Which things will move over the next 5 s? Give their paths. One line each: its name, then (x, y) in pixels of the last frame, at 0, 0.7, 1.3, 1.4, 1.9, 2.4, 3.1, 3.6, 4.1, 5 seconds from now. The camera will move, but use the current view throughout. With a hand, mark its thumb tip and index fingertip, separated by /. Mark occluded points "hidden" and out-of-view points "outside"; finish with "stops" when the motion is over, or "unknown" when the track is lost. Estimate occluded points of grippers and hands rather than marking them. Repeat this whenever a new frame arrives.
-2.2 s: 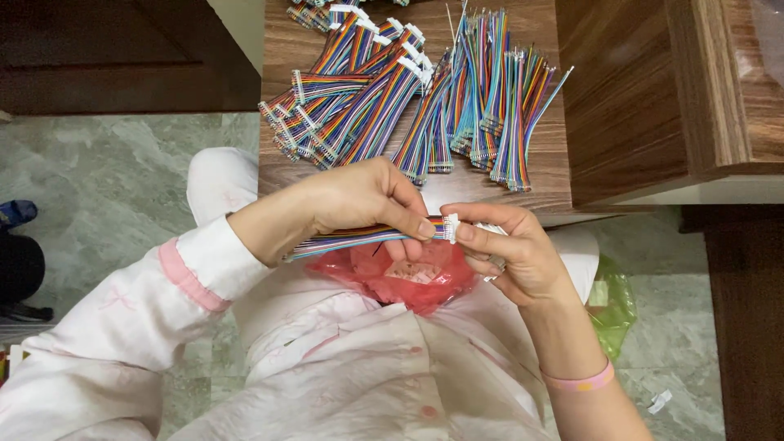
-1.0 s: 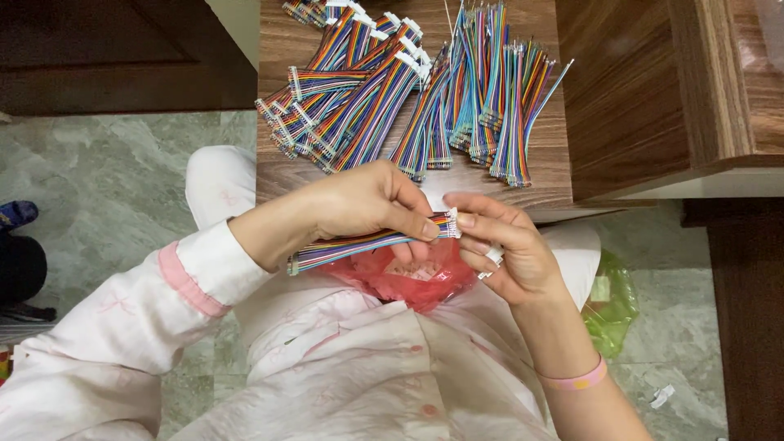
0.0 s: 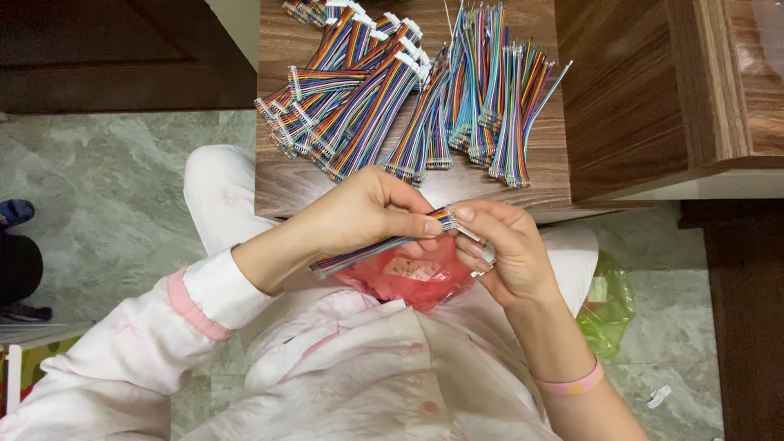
rainbow ribbon cable: (382, 245) (383, 250) (387, 251) (386, 250) (383, 254) (370, 249) (366, 238) (364, 241) (359, 244) (360, 248)
white plastic connector housing: (467, 232) hidden hidden hidden hidden (448, 230) (453, 233) (448, 231) (444, 234) (446, 240)
handful of white connector housings: (486, 257) (480, 258) (471, 258) (469, 257) (479, 259) (490, 261) (497, 254) (493, 252) (487, 244) (489, 250)
left hand: (436, 230)/(445, 225) (438, 233)/(445, 230) (443, 226)/(450, 223) (440, 226)/(446, 222) (433, 241)/(441, 236) (429, 247)/(436, 244) (431, 244)/(434, 243) (430, 242)/(431, 242) (423, 251)/(427, 249) (424, 253)/(425, 252)
right hand: (463, 215)/(451, 210) (463, 210)/(455, 216) (458, 201)/(451, 220) (457, 202)/(449, 223) (450, 234)/(431, 208) (455, 235)/(438, 216) (460, 237)/(447, 216) (457, 232)/(445, 216) (453, 235)/(445, 217) (453, 240)/(441, 225)

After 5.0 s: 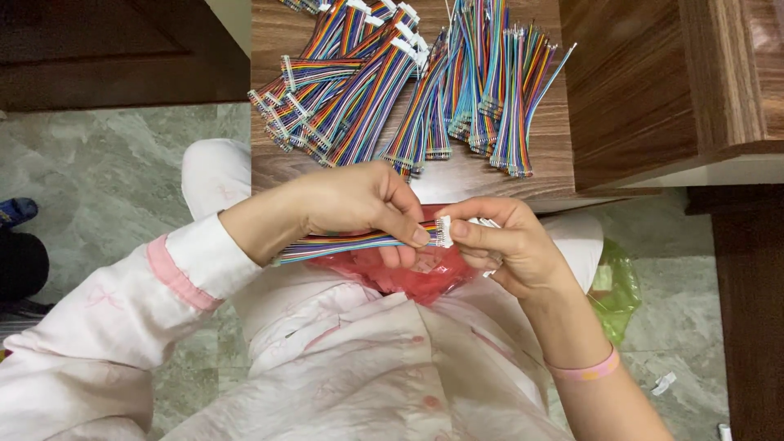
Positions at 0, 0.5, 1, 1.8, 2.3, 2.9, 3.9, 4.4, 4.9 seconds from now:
rainbow ribbon cable: (358, 241) (364, 239) (387, 252) (392, 249) (397, 252) (394, 256) (395, 243) (391, 254) (373, 233)
white plastic connector housing: (446, 232) (455, 220) (458, 219) (462, 219) (462, 232) hidden hidden hidden hidden
handful of white connector housings: (490, 241) (492, 250) (480, 251) (484, 246) (477, 247) (474, 254) (466, 238) (472, 249) (469, 225)
left hand: (423, 245)/(425, 244) (427, 235)/(431, 234) (441, 232)/(443, 235) (443, 228)/(448, 224) (447, 230)/(451, 225) (446, 227)/(449, 230) (438, 218)/(445, 216) (434, 234)/(442, 233) (423, 218)/(435, 212)
right hand: (453, 232)/(441, 216) (462, 216)/(448, 199) (457, 200)/(446, 203) (470, 201)/(454, 211) (463, 202)/(453, 219) (458, 198)/(455, 235) (466, 186)/(431, 191) (447, 210)/(429, 186) (433, 207)/(421, 180)

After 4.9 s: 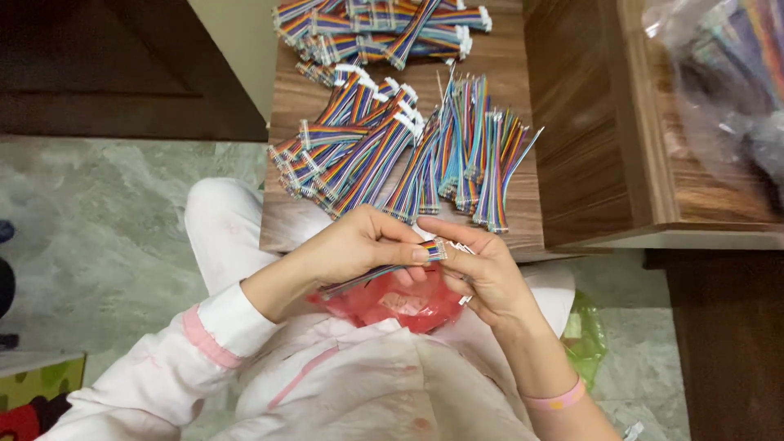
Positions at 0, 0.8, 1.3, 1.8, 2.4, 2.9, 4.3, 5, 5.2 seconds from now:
rainbow ribbon cable: (381, 269) (364, 225) (376, 199) (372, 198) (374, 197) (373, 208) (373, 221) stops
white plastic connector housing: (424, 233) (444, 213) (455, 193) (450, 194) (451, 199) (446, 201) stops
handful of white connector housings: (464, 263) (491, 243) (505, 217) (499, 214) (498, 211) (490, 211) (481, 206) stops
left hand: (426, 257)/(435, 252) (421, 220)/(429, 221) (431, 198)/(437, 202) (431, 198)/(435, 200) (434, 200)/(436, 203) (428, 202)/(430, 206) (430, 204)/(432, 212) (424, 199)/(426, 215) (427, 197)/(426, 213)
right hand: (434, 248)/(422, 224) (454, 220)/(439, 201) (466, 197)/(450, 178) (461, 201)/(447, 183) (459, 203)/(449, 184) (453, 203)/(444, 189) (448, 204)/(447, 196) (440, 207)/(438, 192) (440, 208)/(439, 193)

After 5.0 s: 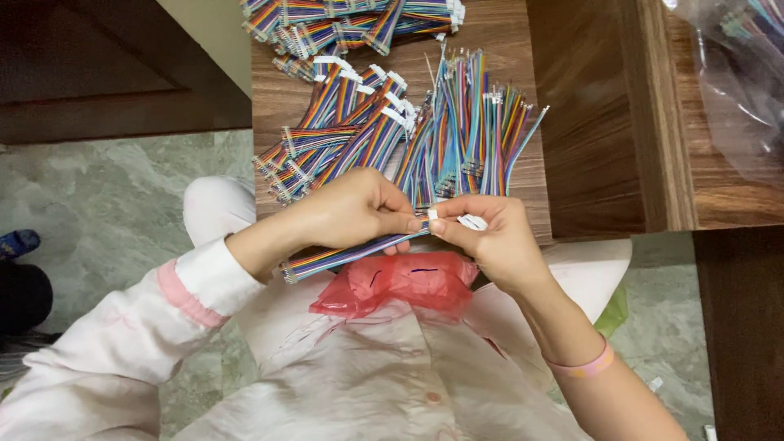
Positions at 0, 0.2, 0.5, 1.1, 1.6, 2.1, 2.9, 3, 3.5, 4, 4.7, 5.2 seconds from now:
rainbow ribbon cable: (359, 250) (357, 250) (408, 215) (411, 211) (411, 203) (410, 206) (376, 126) (379, 124) (352, 142) stops
rainbow ribbon cable: hidden hidden hidden hidden hidden hidden (494, 160) (494, 160) (495, 161) (497, 174) (471, 162) (470, 162)
white plastic connector housing: (432, 218) (433, 219) (442, 210) (440, 212) (437, 204) (440, 203) (410, 107) stops
handful of white connector housings: (472, 223) (472, 224) (481, 217) (480, 221) (475, 222) (477, 221) (523, 216) (523, 220) (526, 228) (521, 236) (498, 256) (488, 240)
left hand: (413, 222)/(416, 237) (415, 221)/(416, 237) (416, 209)/(410, 219) (421, 215)/(411, 230) (428, 205)/(421, 216) (428, 210)/(419, 217) (379, 132)/(378, 101) (377, 131)/(374, 99) (472, 197)/(476, 188) (473, 210)/(478, 206) (469, 196)/(465, 193) (475, 212)/(475, 223)
right hand: (432, 224)/(431, 207) (432, 225)/(431, 209) (443, 216)/(444, 201) (444, 217)/(441, 205) (440, 210)/(438, 199) (443, 207)/(437, 194) (494, 198)/(510, 215) (494, 206)/(513, 215) (504, 215)/(524, 208) (496, 223)/(507, 227) (495, 208)/(467, 225) (455, 234)/(452, 236)

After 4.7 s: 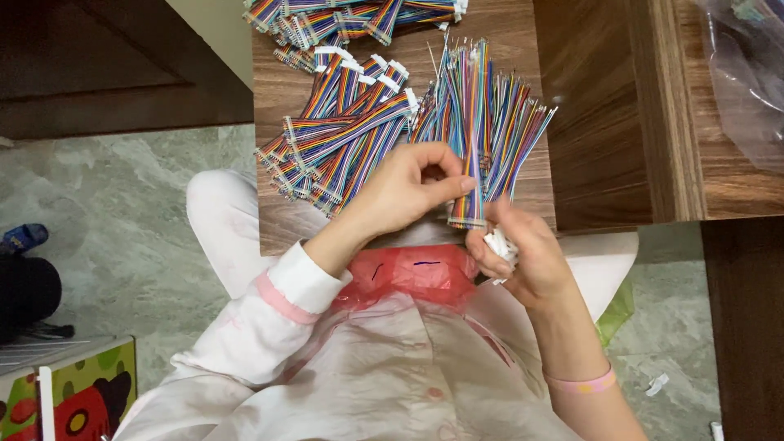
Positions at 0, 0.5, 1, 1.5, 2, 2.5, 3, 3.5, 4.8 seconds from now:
rainbow ribbon cable: (473, 153) (472, 153) (439, 164) (435, 178) (428, 239) (424, 242) (421, 245) (418, 241) (412, 237)
handful of white connector housings: (500, 249) (489, 233) (485, 240) (477, 257) (502, 235) (494, 243) (486, 250) (489, 249) (485, 232)
left hand: (470, 187)/(466, 185) (477, 203)/(476, 215) (447, 136)/(461, 141) (442, 107)/(458, 109) (475, 215)/(481, 213) (467, 216)/(469, 215) (463, 221)/(465, 219) (460, 214)/(461, 212) (450, 211)/(454, 210)
right hand: (497, 199)/(468, 217) (456, 226)/(453, 228) (453, 234)/(451, 239) (440, 254)/(440, 262) (490, 184)/(472, 184) (473, 184)/(459, 183) (477, 193)/(464, 197) (474, 187)/(463, 211) (489, 178)/(461, 171)

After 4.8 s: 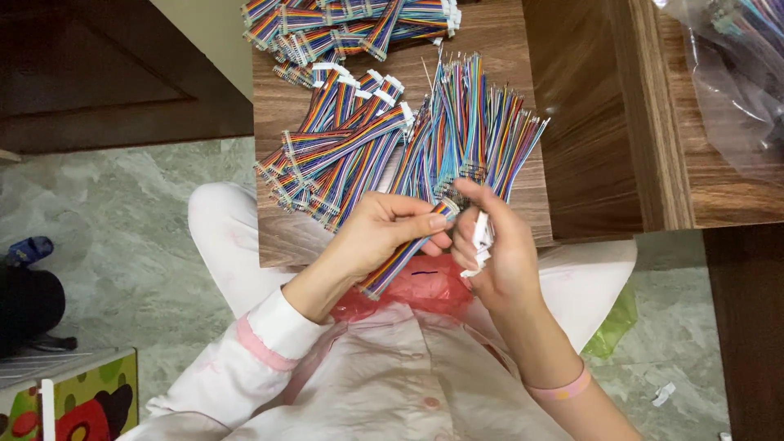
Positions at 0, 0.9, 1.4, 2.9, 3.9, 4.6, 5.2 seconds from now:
rainbow ribbon cable: (408, 247) (398, 243) (384, 244) (374, 238) (372, 243) (375, 249) (414, 215)
handful of white connector housings: (480, 243) (481, 252) (493, 247) (497, 250) (487, 230) (478, 236) (485, 229)
left hand: (445, 221)/(449, 220) (447, 226)/(451, 222) (439, 241)/(444, 236) (432, 244)/(434, 244) (431, 236)/(431, 238) (422, 237)/(422, 252) (429, 218)/(419, 228)
right hand: (483, 189)/(455, 183) (450, 224)/(440, 223) (459, 224)/(445, 217) (462, 232)/(450, 216) (449, 227)/(445, 212) (435, 242)/(437, 225) (448, 218)/(447, 206)

